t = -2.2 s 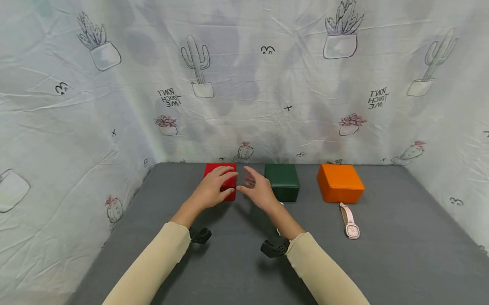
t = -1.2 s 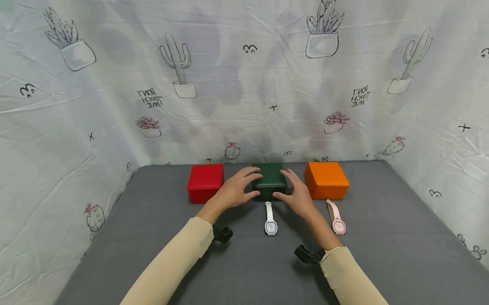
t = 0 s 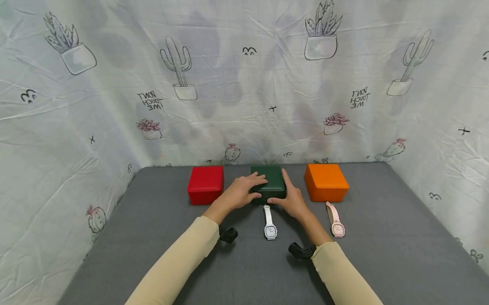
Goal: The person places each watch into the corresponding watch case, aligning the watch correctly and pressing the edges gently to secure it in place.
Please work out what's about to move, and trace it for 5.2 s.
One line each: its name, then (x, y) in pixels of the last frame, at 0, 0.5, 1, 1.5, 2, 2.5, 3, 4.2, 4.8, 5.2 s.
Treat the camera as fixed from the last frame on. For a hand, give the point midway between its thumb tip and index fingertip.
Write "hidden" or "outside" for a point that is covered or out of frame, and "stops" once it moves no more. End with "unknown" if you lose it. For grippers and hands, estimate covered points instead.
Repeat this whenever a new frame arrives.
left hand: (262, 190) (263, 191) (263, 190) (263, 189) (263, 187) (263, 186) (263, 181) (261, 161) (266, 171) (266, 186)

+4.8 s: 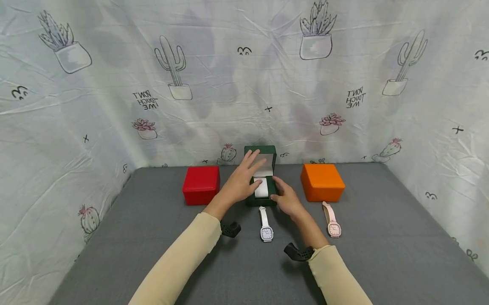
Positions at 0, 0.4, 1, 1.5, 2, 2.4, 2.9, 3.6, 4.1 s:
white watch: (266, 227) (266, 227) (266, 227) (266, 227) (266, 227) (263, 225) (265, 209) (275, 198) (280, 195)
white watch cushion: (262, 187) (262, 187) (262, 186) (257, 191) (253, 194) (251, 193) (250, 190) (259, 194) (262, 195)
left hand: (261, 170) (262, 185) (262, 186) (258, 196) (252, 201) (251, 199) (251, 194) (259, 199) (262, 200)
right hand: (271, 186) (270, 186) (271, 186) (272, 185) (264, 220) (262, 228) (264, 216) (273, 196) (276, 191)

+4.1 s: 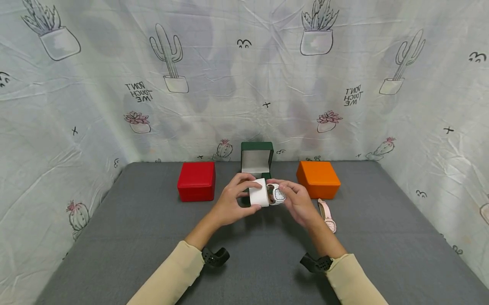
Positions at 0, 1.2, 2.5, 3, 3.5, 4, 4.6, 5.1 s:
white watch: (277, 193) (279, 192) (270, 192) (267, 186) (266, 189) (264, 190) (263, 194) (261, 194)
right hand: (273, 189) (271, 183) (271, 188) (266, 185) (264, 189) (263, 191) stops

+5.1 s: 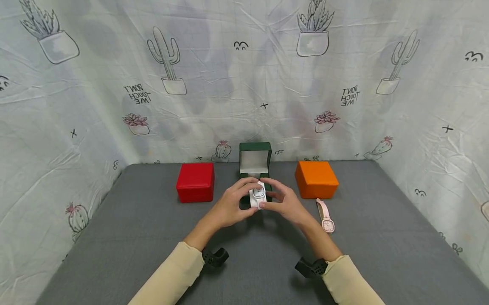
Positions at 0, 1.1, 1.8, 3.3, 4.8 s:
white watch: (259, 194) (259, 182) (258, 185) (258, 184) hidden
white watch cushion: (256, 197) (256, 186) (255, 188) (255, 187) hidden
left hand: (257, 199) (257, 186) (257, 186) (254, 152) (257, 185)
right hand: (258, 192) (261, 184) (259, 186) (265, 186) (266, 184)

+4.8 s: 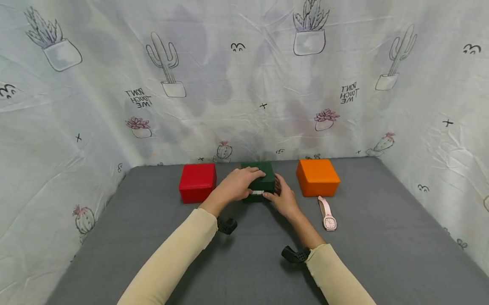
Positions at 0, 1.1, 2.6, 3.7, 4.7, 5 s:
left hand: (257, 185) (257, 188) (301, 188) (323, 189) (319, 182) (319, 181)
right hand: (267, 183) (265, 183) (327, 178) stops

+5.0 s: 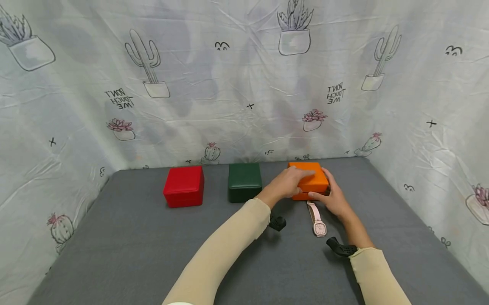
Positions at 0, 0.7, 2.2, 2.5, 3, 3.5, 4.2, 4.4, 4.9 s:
orange watch case: (309, 180) (309, 181) (310, 179) (310, 176) (310, 176) (308, 172) stops
left hand: (307, 182) (310, 184) (312, 173) (312, 165) (312, 172) (307, 172) (308, 185) (308, 185) (312, 180)

